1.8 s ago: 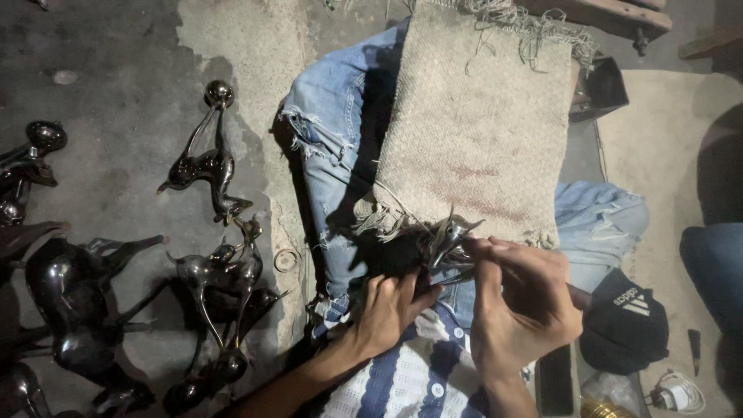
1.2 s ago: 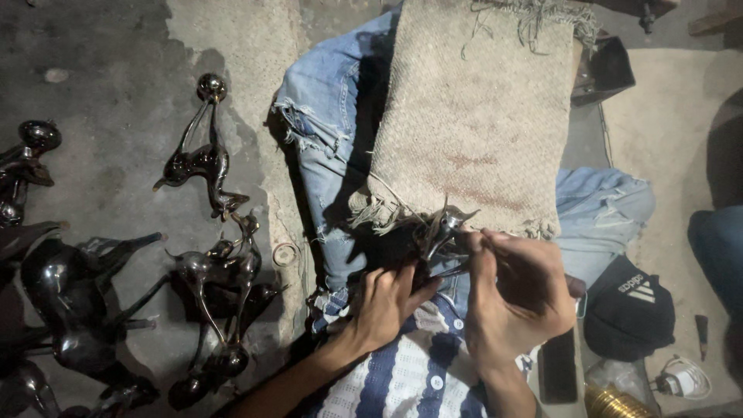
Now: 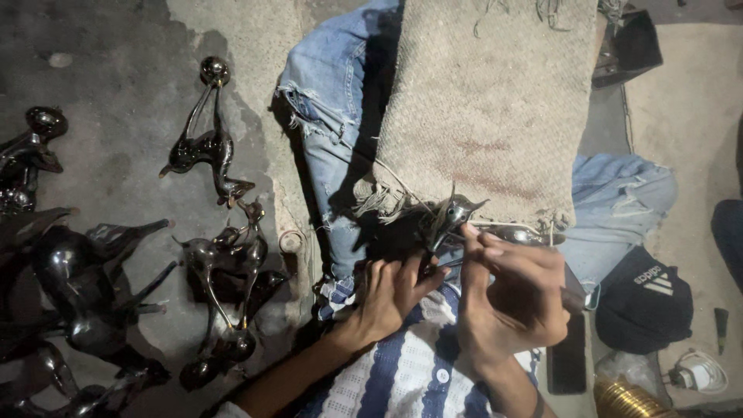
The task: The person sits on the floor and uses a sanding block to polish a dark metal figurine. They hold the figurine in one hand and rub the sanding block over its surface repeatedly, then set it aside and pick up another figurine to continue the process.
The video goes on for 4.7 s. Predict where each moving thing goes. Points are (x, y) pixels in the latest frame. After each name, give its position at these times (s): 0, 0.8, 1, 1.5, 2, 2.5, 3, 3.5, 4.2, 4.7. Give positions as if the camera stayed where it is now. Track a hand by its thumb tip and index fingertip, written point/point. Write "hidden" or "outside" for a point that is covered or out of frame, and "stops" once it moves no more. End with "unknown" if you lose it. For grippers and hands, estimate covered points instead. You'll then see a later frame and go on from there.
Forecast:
dark metal deer figurine: (455, 228) (455, 227) (455, 227) (455, 227) (455, 228) (454, 229) (470, 235) (530, 237) stops
dark metal chisel: (540, 276) (538, 279) (539, 280) (539, 285) (534, 276) (536, 283) (548, 316) (556, 245) (524, 118) (544, 153)
wooden striking block: hidden hidden hidden hidden hidden hidden (560, 273) (565, 261) (567, 254) (695, 234)
left hand: (437, 280)/(426, 255) (442, 275)/(429, 259) (441, 275)/(427, 256) (441, 275)/(424, 247) (441, 274)/(433, 263) (440, 276)/(423, 251) (441, 273)/(424, 245) (525, 270)/(556, 221) (533, 169)/(531, 88) (503, 177)/(542, 145)
right hand: (475, 242)/(494, 246) (470, 246)/(489, 252) (468, 248)/(487, 252) (468, 254)/(493, 250) (474, 250)/(501, 248) (467, 254)/(486, 254) (513, 306)/(549, 298) (530, 269)/(557, 255) (547, 247)/(570, 222) (702, 216)/(678, 216)

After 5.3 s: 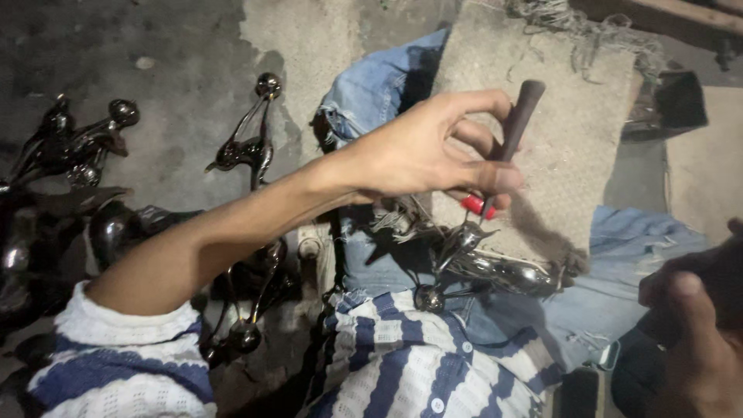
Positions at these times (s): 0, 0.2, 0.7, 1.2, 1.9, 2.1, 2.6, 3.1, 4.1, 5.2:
dark metal chisel: (511, 137) (528, 173) (545, 197) (557, 214) (519, 212) (519, 211) (521, 215) (512, 227) (500, 234) (513, 242)
wooden striking block: (691, 284) (692, 292) (709, 202) (676, 225) (675, 206) (674, 201) (646, 230) hidden hidden (677, 222)
left hand: (515, 184)/(522, 153) (518, 217)/(538, 188) (481, 197)/(549, 174) (494, 208)/(556, 201) (472, 207)/(523, 198) (475, 210)/(530, 199) (461, 212)/(523, 205) (459, 214)/(525, 210) (485, 249)/(515, 228) (446, 228)/(505, 229)
right hand: (682, 281)/(680, 275) (666, 292)/(712, 255) (656, 282)/(714, 221) (645, 284)/(688, 219) (691, 279)/(738, 208) (634, 280)/(656, 212) (629, 270)/(643, 194) (646, 288)/(661, 223) (662, 290)/(676, 215) (645, 289)/(645, 210)

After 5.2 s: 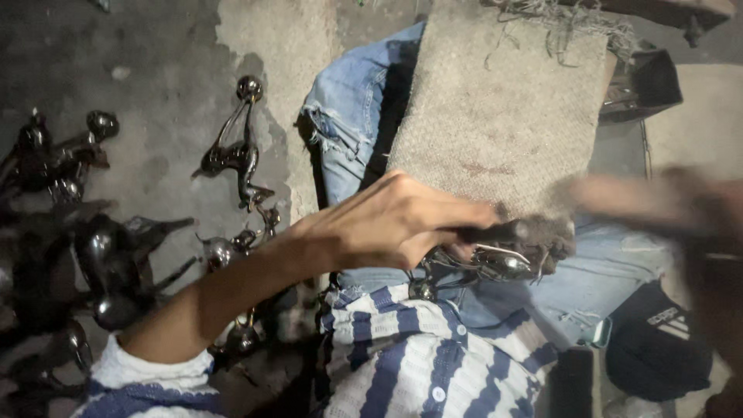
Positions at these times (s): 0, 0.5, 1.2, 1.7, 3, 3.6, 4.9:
dark metal chisel: (493, 232) (497, 229) (489, 234) (477, 229) (464, 208) (464, 216) (465, 225)
wooden striking block: (639, 203) (582, 224) (575, 235) (570, 241) hidden (574, 183) (578, 192)
left hand: (432, 223)/(486, 221) (459, 236)/(490, 231) (455, 231)/(484, 224) (441, 233)/(469, 227) (448, 214)/(459, 199) (454, 225)/(459, 206) (439, 211)/(461, 213)
right hand: (615, 266)/(610, 195) (624, 269)/(626, 207) (623, 275)/(642, 247) (596, 267)/(613, 254) (551, 132)/(563, 113) (560, 138)/(568, 118) (603, 211)/(606, 187)

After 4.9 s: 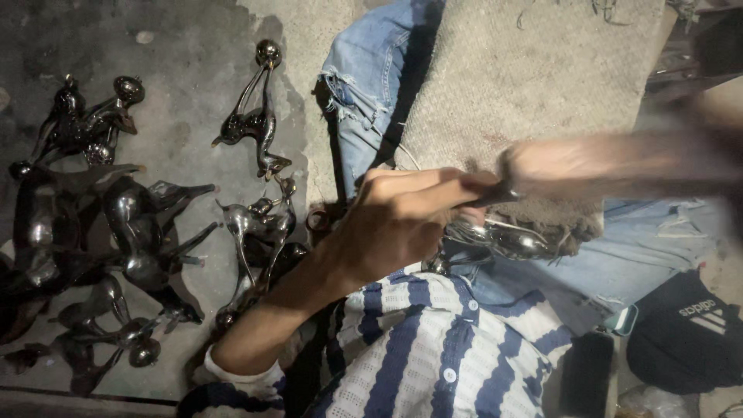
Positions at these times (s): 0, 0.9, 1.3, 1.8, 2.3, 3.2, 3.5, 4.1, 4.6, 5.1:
dark metal chisel: (485, 195) (482, 196) (482, 204) (480, 217) (479, 210) (475, 198) (474, 201) (480, 199) (357, 173) (404, 187)
wooden striking block: (615, 165) (612, 184) (611, 192) (623, 204) (662, 186) (611, 179) (658, 142) (723, 133) (695, 217) (520, 296)
left hand: (458, 179)/(481, 182) (457, 186)/(484, 188) (453, 191)/(478, 199) (460, 202)/(483, 202) (469, 202)/(480, 200) (465, 201)/(469, 200) (452, 193)/(470, 193) (470, 198)/(476, 208) (377, 191)/(374, 175) (449, 227)/(435, 173)
right hand: (641, 187)/(648, 160) (658, 197)/(662, 164) (657, 201)/(659, 166) (661, 205)/(661, 166) (661, 205)/(660, 164) (660, 188)/(651, 141) (655, 189)/(642, 138) (643, 213)/(646, 112) (644, 244)/(715, 220) (570, 253)/(568, 233)

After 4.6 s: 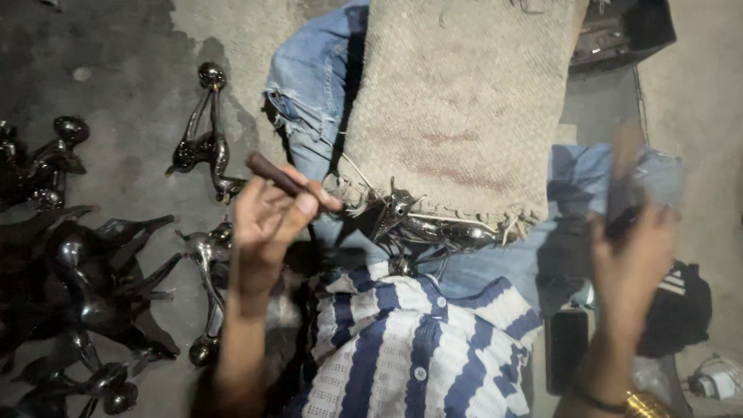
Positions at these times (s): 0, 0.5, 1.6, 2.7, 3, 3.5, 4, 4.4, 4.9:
dark metal deer figurine: (425, 229) (423, 230) (435, 239) (428, 238) (366, 219) (339, 167) (344, 141) (363, 133) (360, 131)
dark metal chisel: (288, 186) (332, 195) (358, 224) (395, 210) (371, 135) (337, 100) (316, 92) (333, 85) (321, 86)
wooden striking block: (627, 186) (438, 291) stops
white cord: (453, 219) (453, 219) (453, 219) (453, 219) (462, 161) (452, 150) (382, 129) (387, 105) (379, 108)
left hand: (310, 201)/(307, 186) (376, 229)/(365, 176) (409, 297)/(404, 214) (436, 268)/(414, 189) (384, 168)/(363, 132) (357, 132)/(344, 95) (346, 125)/(330, 84) (361, 124)/(333, 89) (353, 130)/(333, 71)
right hand: (586, 217)/(644, 186) (509, 236)/(505, 218) (425, 282)/(448, 257) (368, 327)/(367, 275) (339, 268)/(350, 204) (324, 265)/(319, 184) (384, 139)/(380, 94) (396, 101)/(396, 96) (421, 131)/(394, 98)

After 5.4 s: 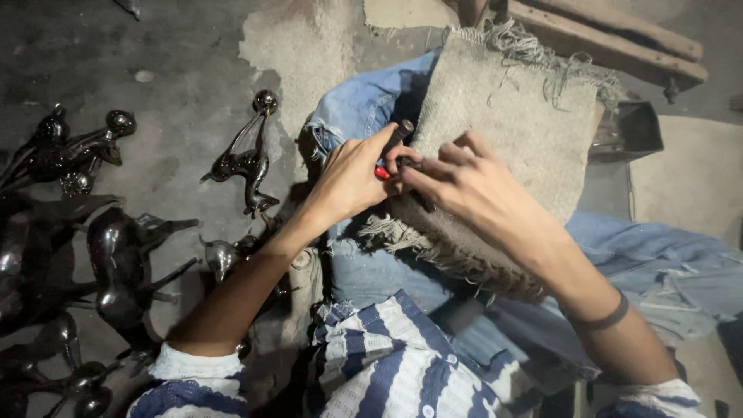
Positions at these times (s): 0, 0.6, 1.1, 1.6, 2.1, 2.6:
dark metal chisel: (394, 143) (388, 147) (366, 140) (406, 152) (386, 203) (375, 200)
white cord: (467, 184) (508, 201) (496, 200) stops
left hand: (408, 181)/(394, 122) (414, 179)/(397, 140) (403, 157)/(383, 142) (423, 175)/(411, 150) (410, 215)/(388, 191) (401, 212)/(378, 190)
right hand: (445, 192)/(412, 162) (432, 159)/(430, 140) (593, 212)/(596, 220) (498, 235)/(498, 217) (498, 255)/(496, 236) (494, 260)/(491, 243)

